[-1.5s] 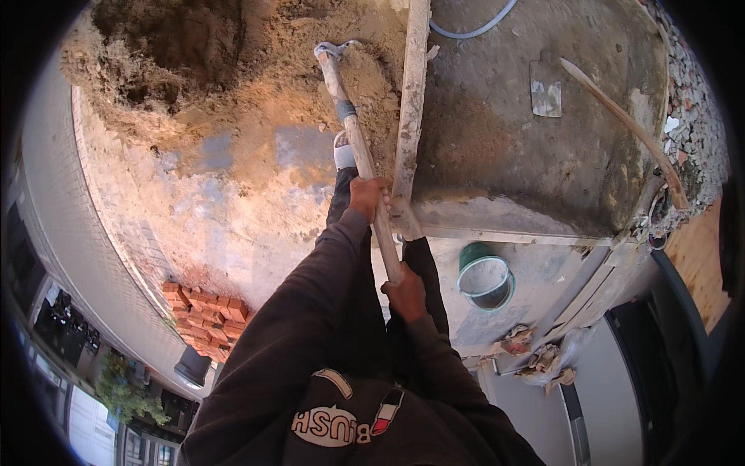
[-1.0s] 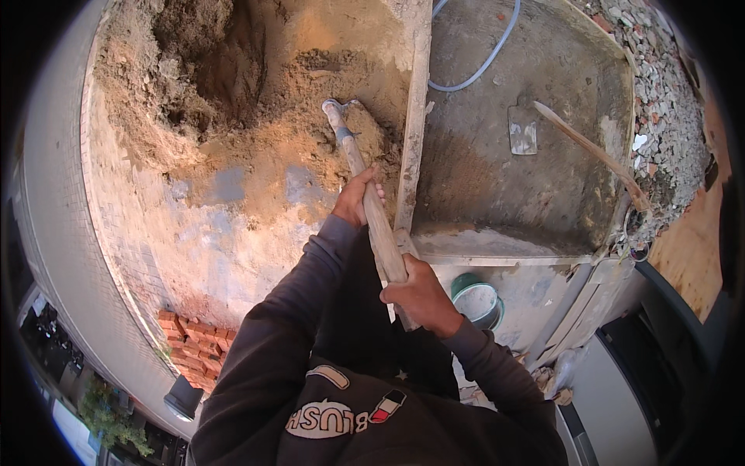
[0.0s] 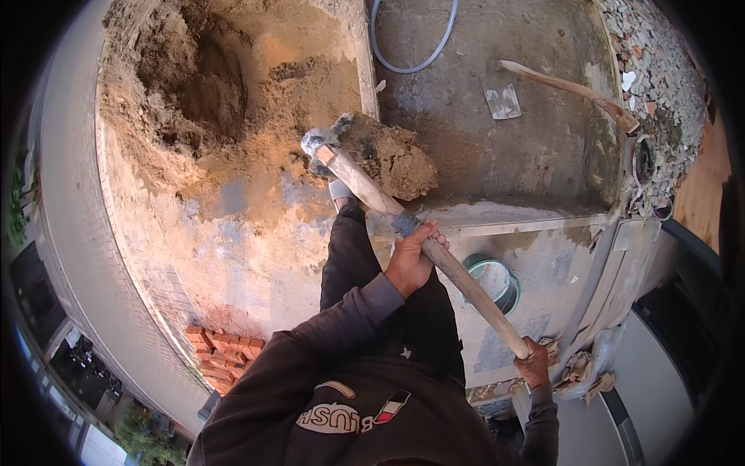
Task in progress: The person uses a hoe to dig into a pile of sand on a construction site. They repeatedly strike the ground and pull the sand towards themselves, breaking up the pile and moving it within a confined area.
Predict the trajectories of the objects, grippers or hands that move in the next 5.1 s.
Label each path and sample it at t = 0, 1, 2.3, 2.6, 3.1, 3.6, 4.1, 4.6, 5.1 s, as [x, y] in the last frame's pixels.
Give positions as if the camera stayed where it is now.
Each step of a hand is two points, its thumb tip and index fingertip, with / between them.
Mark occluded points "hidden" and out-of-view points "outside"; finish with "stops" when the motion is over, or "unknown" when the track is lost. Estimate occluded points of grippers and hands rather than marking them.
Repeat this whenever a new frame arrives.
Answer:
wooden-handled hoe with grey wrap: [396, 216] [336, 136] [305, 167] [322, 188] [422, 213] [409, 221] [335, 196] [318, 132] [345, 149]
left hand: [433, 223]/[430, 223] [366, 160]/[363, 164] [310, 136]/[320, 144] [330, 152]/[331, 160] [445, 214]/[443, 217] [449, 237]/[441, 238] [351, 184]/[348, 193] [342, 136]/[343, 140] [378, 174]/[376, 178]
right hand: [517, 358]/[520, 351] [367, 236]/[375, 223] [352, 318]/[360, 292] [432, 409]/[444, 373] [499, 420]/[504, 396] [479, 345]/[482, 335] [458, 316]/[461, 302] [400, 250]/[406, 235] [382, 250]/[392, 239]

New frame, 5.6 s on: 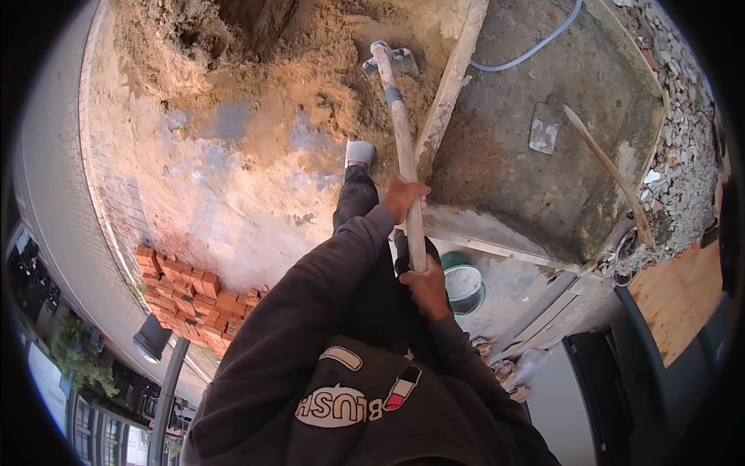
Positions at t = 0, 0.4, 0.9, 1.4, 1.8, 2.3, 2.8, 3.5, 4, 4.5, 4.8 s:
wooden-handled hoe with grey wrap: [404, 142] [390, 129] [385, 136] [370, 164] [374, 163] [355, 150] [382, 223] [413, 240] [365, 175] [296, 114] [305, 106]
left hand: [429, 191]/[424, 195] [416, 185]/[415, 188] [398, 174]/[394, 177] [375, 204]/[372, 208] [385, 195]/[379, 197] [350, 118]/[369, 140] [380, 166]/[375, 171] [452, 289]/[448, 286] [370, 136]/[364, 140] [307, 130]/[300, 129] [315, 122]/[304, 123]
right hand: [406, 278]/[413, 271] [391, 282]/[401, 270] [371, 253]/[381, 243] [343, 277]/[350, 271] [331, 269]/[340, 259] [358, 344]/[361, 323] [417, 430]/[419, 404] [401, 365]/[408, 359] [385, 322]/[394, 313] [439, 213]/[443, 204] [478, 189]/[480, 186]

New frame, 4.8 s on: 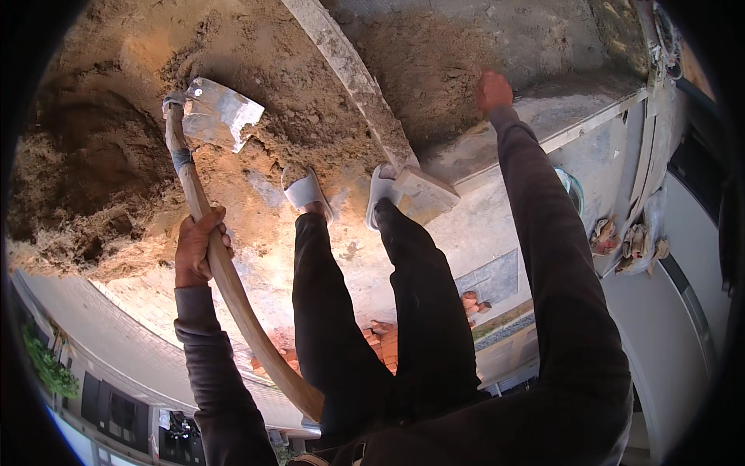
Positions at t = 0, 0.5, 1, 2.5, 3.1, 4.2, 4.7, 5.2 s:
wooden-handled hoe with grey wrap: [198, 204] [184, 206] [184, 204] [176, 207] [203, 183] [255, 155] [312, 178] [326, 205]
left hand: [221, 206]/[218, 215] [204, 214]/[204, 216] [204, 209]/[203, 214] [198, 218]/[197, 220] [224, 183]/[219, 187] [294, 160]/[289, 165] [356, 194]/[352, 200] [361, 226]/[352, 230]
right hand: [481, 80]/[480, 75] [458, 78]/[454, 64] [473, 85]/[478, 69] [309, 168]/[305, 151] [415, 209]/[409, 209] [383, 313]/[388, 292] [396, 329]/[403, 310] [380, 358]/[388, 342]

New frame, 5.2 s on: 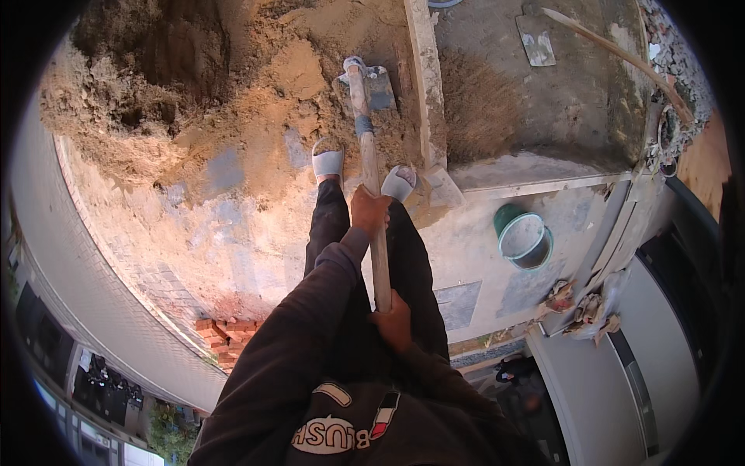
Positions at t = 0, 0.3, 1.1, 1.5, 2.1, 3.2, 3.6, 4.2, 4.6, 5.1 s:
wooden-handled hoe with grey wrap: [370, 169] [368, 142] [393, 162] [388, 169] [364, 195] [369, 219] [359, 195] [486, 215] [413, 209] [352, 306]
left hand: [389, 196]/[379, 198] [390, 175]/[380, 174] [406, 188]/[401, 192] [403, 187]/[397, 190] [390, 193]/[387, 197] [398, 227]/[393, 235] [385, 196]/[381, 203] [530, 265]/[522, 259] [477, 236]/[471, 236] [317, 262]/[321, 277]
right hand: [371, 313]/[381, 300] [379, 294]/[387, 281] [397, 298]/[403, 289] [386, 305]/[393, 295] [460, 316]/[453, 300] [680, 154]/[678, 137] [444, 375]/[451, 311] [499, 352]/[502, 344] [498, 317]/[504, 310] [478, 346]/[488, 330]

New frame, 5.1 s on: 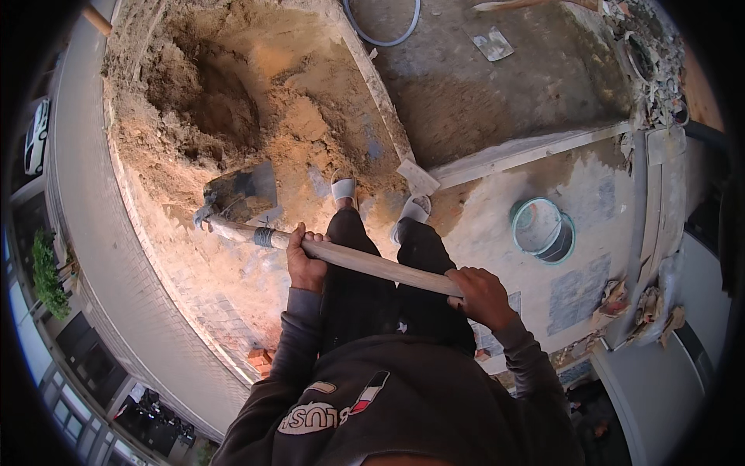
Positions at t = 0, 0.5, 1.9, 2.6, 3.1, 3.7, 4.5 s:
wooden-handled hoe with grey wrap: [314, 247] [265, 273] [246, 267] [242, 133] [209, 31] [319, 80] [356, 51]
left hand: [297, 225]/[301, 237] [233, 254]/[233, 262] [220, 258]/[220, 264] [255, 109]/[261, 115] [243, 188]/[249, 190] [238, 232]/[243, 235] [254, 270]/[258, 269]
right hand: [451, 301]/[453, 278] [470, 298]/[472, 293] [379, 232]/[380, 224] [153, 197]/[174, 139] unknown

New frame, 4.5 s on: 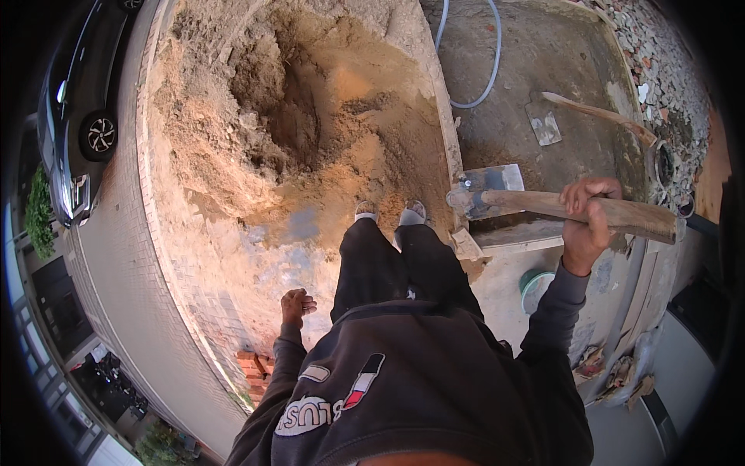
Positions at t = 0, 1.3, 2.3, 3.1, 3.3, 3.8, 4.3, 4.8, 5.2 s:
wooden-handled hoe with grey wrap: [530, 202] [486, 167] [453, 168] [456, 163] [472, 163] [508, 169] [534, 130] [539, 97] [414, 188]
left hand: [301, 293]/[303, 293] [274, 273]/[277, 274] [191, 199]/[193, 201] [224, 285]/[227, 286] [210, 266]/[212, 267] [251, 273]/[248, 279] [273, 254]/[271, 258] [322, 164]/[366, 178] [315, 134]/[328, 144]
right hand: [592, 200]/[591, 187] [527, 134]/[536, 120] [485, 133]/[492, 120] [493, 123]/[499, 108] [512, 126]/[518, 111] [519, 130]/[528, 117] [509, 129]/[525, 102] [438, 117]/[464, 71] [540, 280]/[531, 210]

